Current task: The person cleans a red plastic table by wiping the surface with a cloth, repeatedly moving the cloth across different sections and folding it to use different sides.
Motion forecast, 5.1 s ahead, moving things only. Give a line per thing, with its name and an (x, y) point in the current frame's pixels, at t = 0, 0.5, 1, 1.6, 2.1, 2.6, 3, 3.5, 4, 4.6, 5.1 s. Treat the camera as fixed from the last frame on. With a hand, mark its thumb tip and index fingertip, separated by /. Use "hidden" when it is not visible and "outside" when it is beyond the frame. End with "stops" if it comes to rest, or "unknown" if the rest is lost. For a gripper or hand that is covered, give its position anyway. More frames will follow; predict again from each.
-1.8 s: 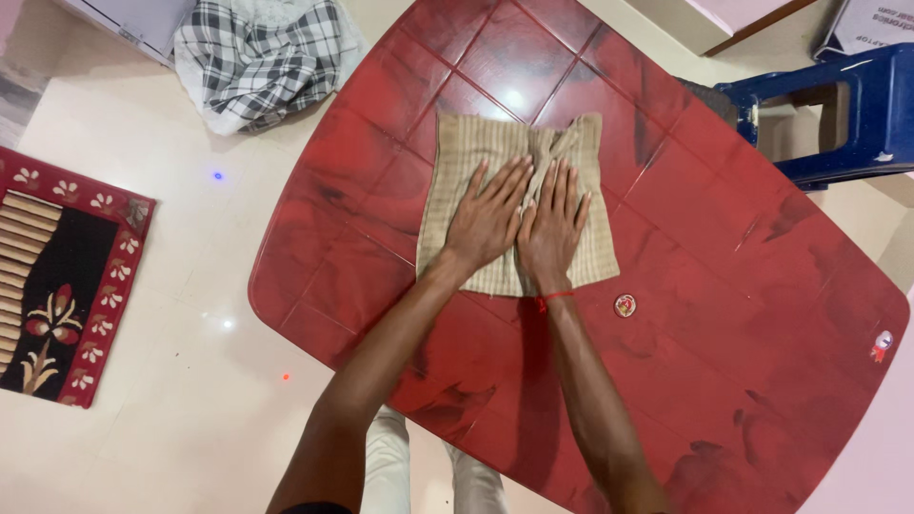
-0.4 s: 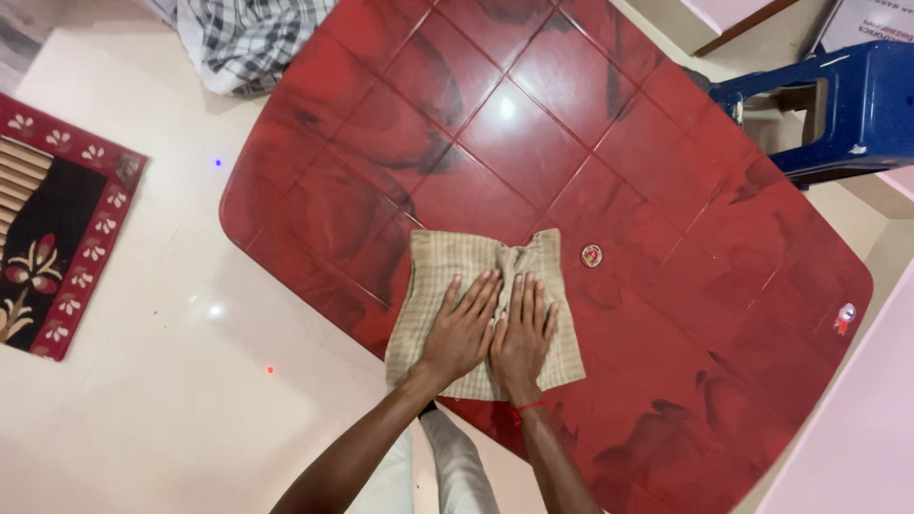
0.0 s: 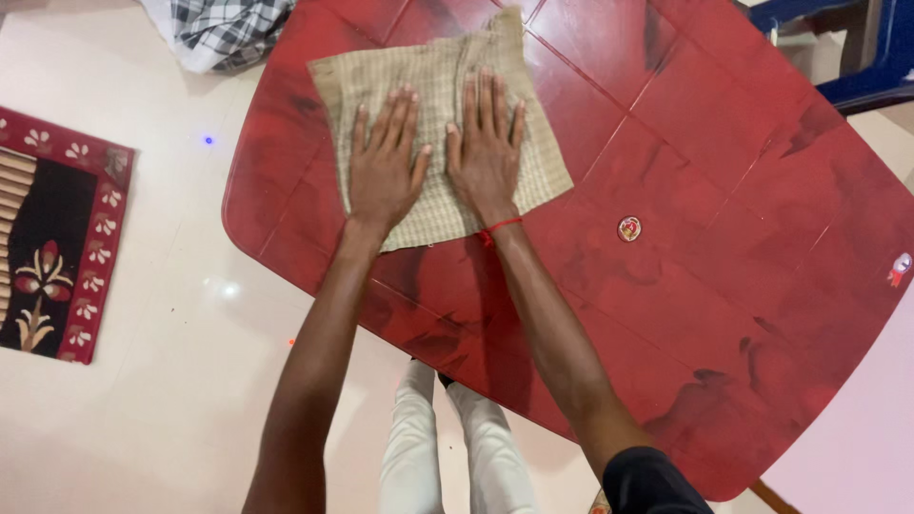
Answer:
beige checked cloth: (436, 136) (427, 277) (643, 387) (625, 267) (680, 427) (770, 290) (661, 362) (777, 445) (781, 344) (847, 389) (820, 220)
left hand: (430, 148)/(416, 99) (426, 311)/(412, 282) (646, 398)/(657, 360) (627, 278)/(620, 240) (683, 454)/(679, 417) (775, 296)/(791, 262) (665, 378)/(649, 348) (786, 455)/(774, 421) (777, 354)/(762, 329) (861, 386)/(829, 363) (819, 220)/(793, 198)
right hand: (454, 127)/(473, 78) (438, 298)/(430, 251) (659, 393)/(680, 365) (633, 268)/(653, 230) (687, 445)/(700, 413) (789, 294)/(818, 270) (671, 373)/(683, 337) (801, 448)/(809, 420) (781, 337)/(794, 305) (879, 382)/(887, 351) (819, 217)/(825, 180)

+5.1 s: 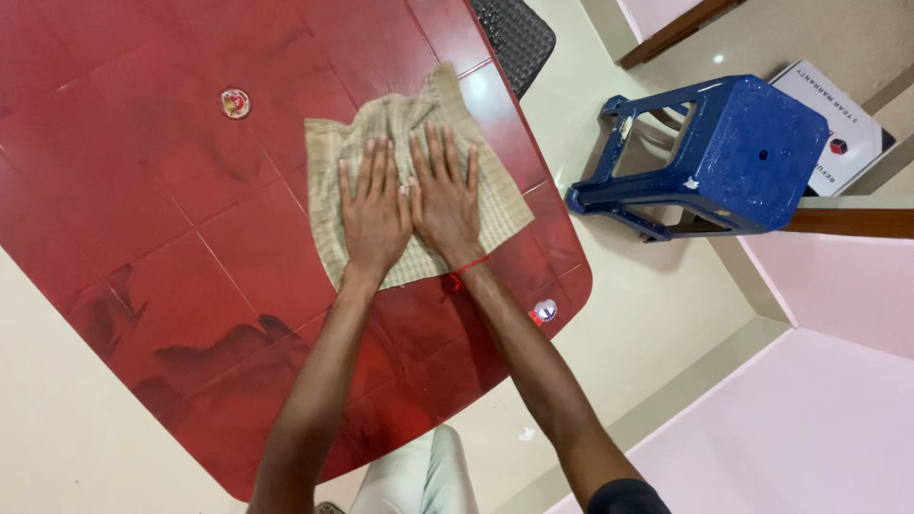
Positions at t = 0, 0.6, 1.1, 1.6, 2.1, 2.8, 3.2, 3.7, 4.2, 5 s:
beige checked cloth: (411, 186) (470, 285) (398, 147) (512, 222) (447, 52) outside (387, 19) outside outside outside
left hand: (409, 184)/(388, 144) (490, 293)/(473, 257) (403, 158)/(366, 134) (524, 217)/(480, 217) (462, 32)/(415, 15) outside (412, 9)/(364, 24) outside outside outside
right hand: (412, 181)/(415, 133) (499, 283)/(503, 242) (407, 150)/(385, 103) (527, 205)/(497, 166) (463, 13)/outside outside outside outside outside outside

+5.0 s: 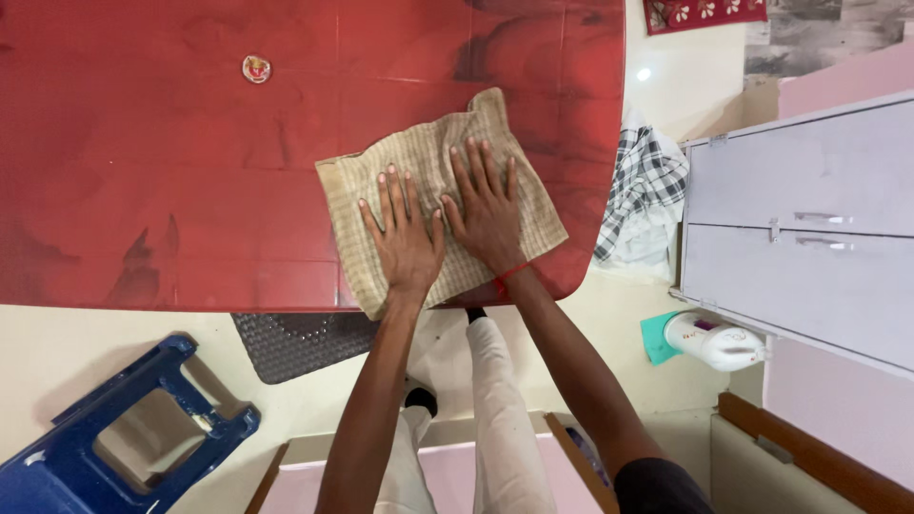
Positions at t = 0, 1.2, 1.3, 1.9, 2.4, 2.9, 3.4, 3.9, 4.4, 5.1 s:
beige checked cloth: (437, 208) (430, 130) (361, 99) outside (557, 11) outside outside (473, 135) outside (186, 207)
left hand: (438, 214)/(407, 178) (430, 136)/(405, 105) (369, 105)/(338, 79) outside (582, 17)/outside outside outside (483, 143)/(449, 117) outside (182, 215)/(131, 239)
right hand: (448, 198)/(461, 154) (437, 132)/(428, 89) (375, 97)/(359, 51) outside (584, 27)/outside outside outside (485, 123)/(464, 83) outside (185, 213)/(130, 184)

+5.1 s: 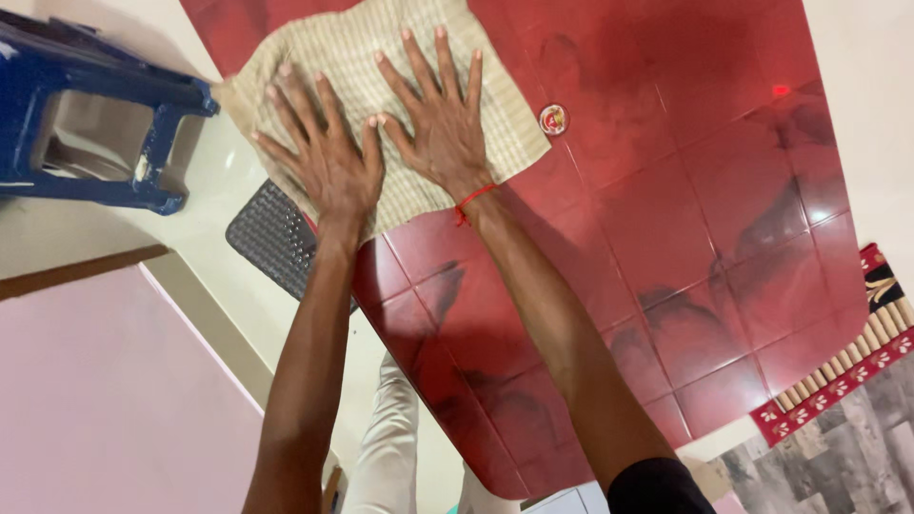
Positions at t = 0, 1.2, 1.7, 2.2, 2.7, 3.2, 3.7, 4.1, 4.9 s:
beige checked cloth: (386, 114) (363, 177) outside outside (446, 187) (520, 441) (459, 327) (601, 299) (569, 463)
left hand: (375, 116)/(320, 75) (331, 178)/(287, 141) outside unknown
right hand: (378, 117)/(381, 51) (347, 182)/(345, 129) outside outside (462, 177)/(483, 122) (535, 431)/(555, 391) (483, 320)/(487, 279) (624, 291)/(655, 252) (568, 457)/(557, 425)

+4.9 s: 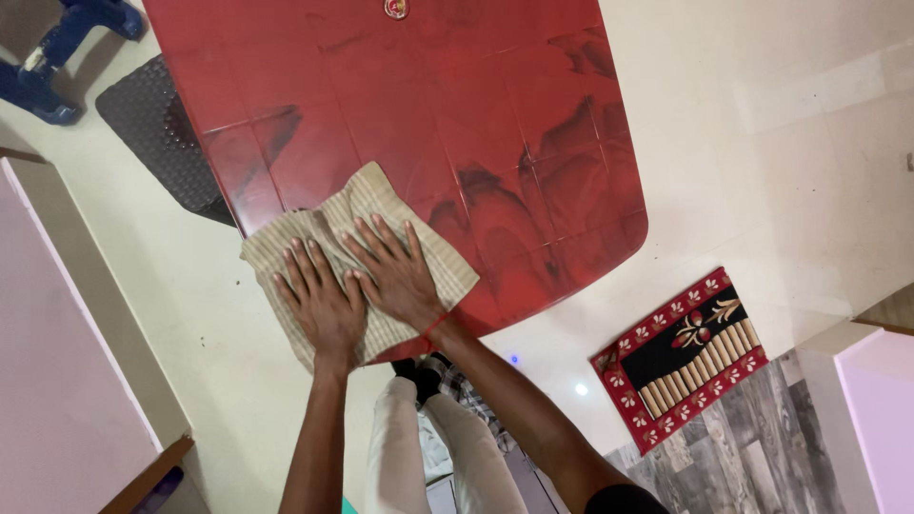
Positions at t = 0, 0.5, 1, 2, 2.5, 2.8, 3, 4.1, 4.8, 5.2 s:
beige checked cloth: (357, 271) (480, 218) (397, 250) (553, 232) (537, 133) (623, 226) (614, 213) (542, 36) outside outside
left hand: (349, 271)/(311, 242) (485, 212)/(458, 175) (401, 242)/(365, 218) (554, 230)/(522, 221) (543, 129)/(506, 132) (636, 223)/(602, 239) (614, 224)/(582, 245) (545, 36)/(521, 67) outside outside
right hand: (360, 272)/(350, 231) (495, 213)/(514, 176) (410, 242)/(400, 206) (566, 228)/(538, 209) (544, 122)/(525, 86) (632, 212)/(604, 199) (617, 215)/(584, 210) (543, 28)/(507, 38) outside outside

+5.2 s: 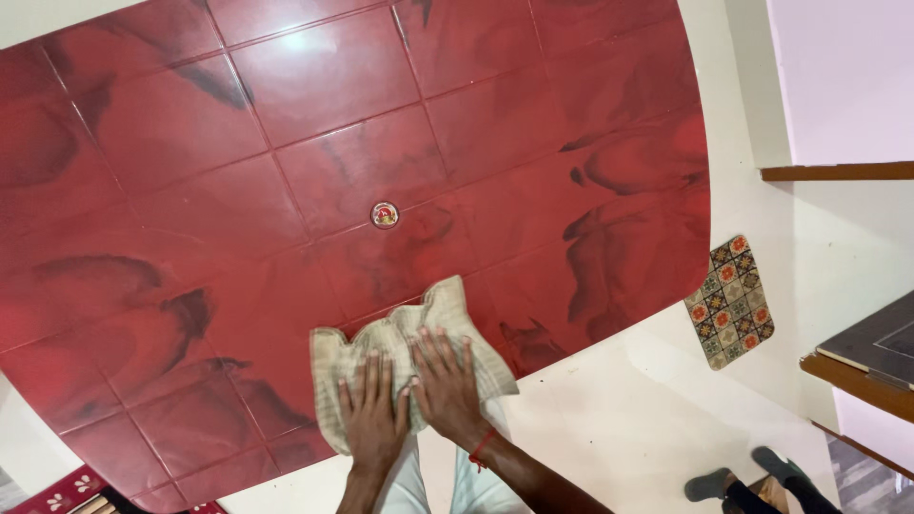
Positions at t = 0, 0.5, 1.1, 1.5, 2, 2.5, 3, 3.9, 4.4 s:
beige checked cloth: (408, 366) (441, 185) (625, 286) (585, 252) (651, 170) (576, 279) (541, 79) (440, 212) outside
left hand: (408, 384)/(389, 351) (450, 180)/(418, 146) (633, 289)/(617, 255) (589, 252)/(556, 227) (672, 170)/(654, 129) (572, 286)/(548, 253) (554, 61)/(522, 26) (447, 225)/(414, 195) outside
right hand: (418, 375)/(421, 336) (458, 183)/(466, 138) (639, 284)/(661, 249) (594, 246)/(599, 205) (677, 168)/(707, 135) (580, 280)/(583, 245) (556, 66)/(572, 23) (450, 219)/(446, 169) outside

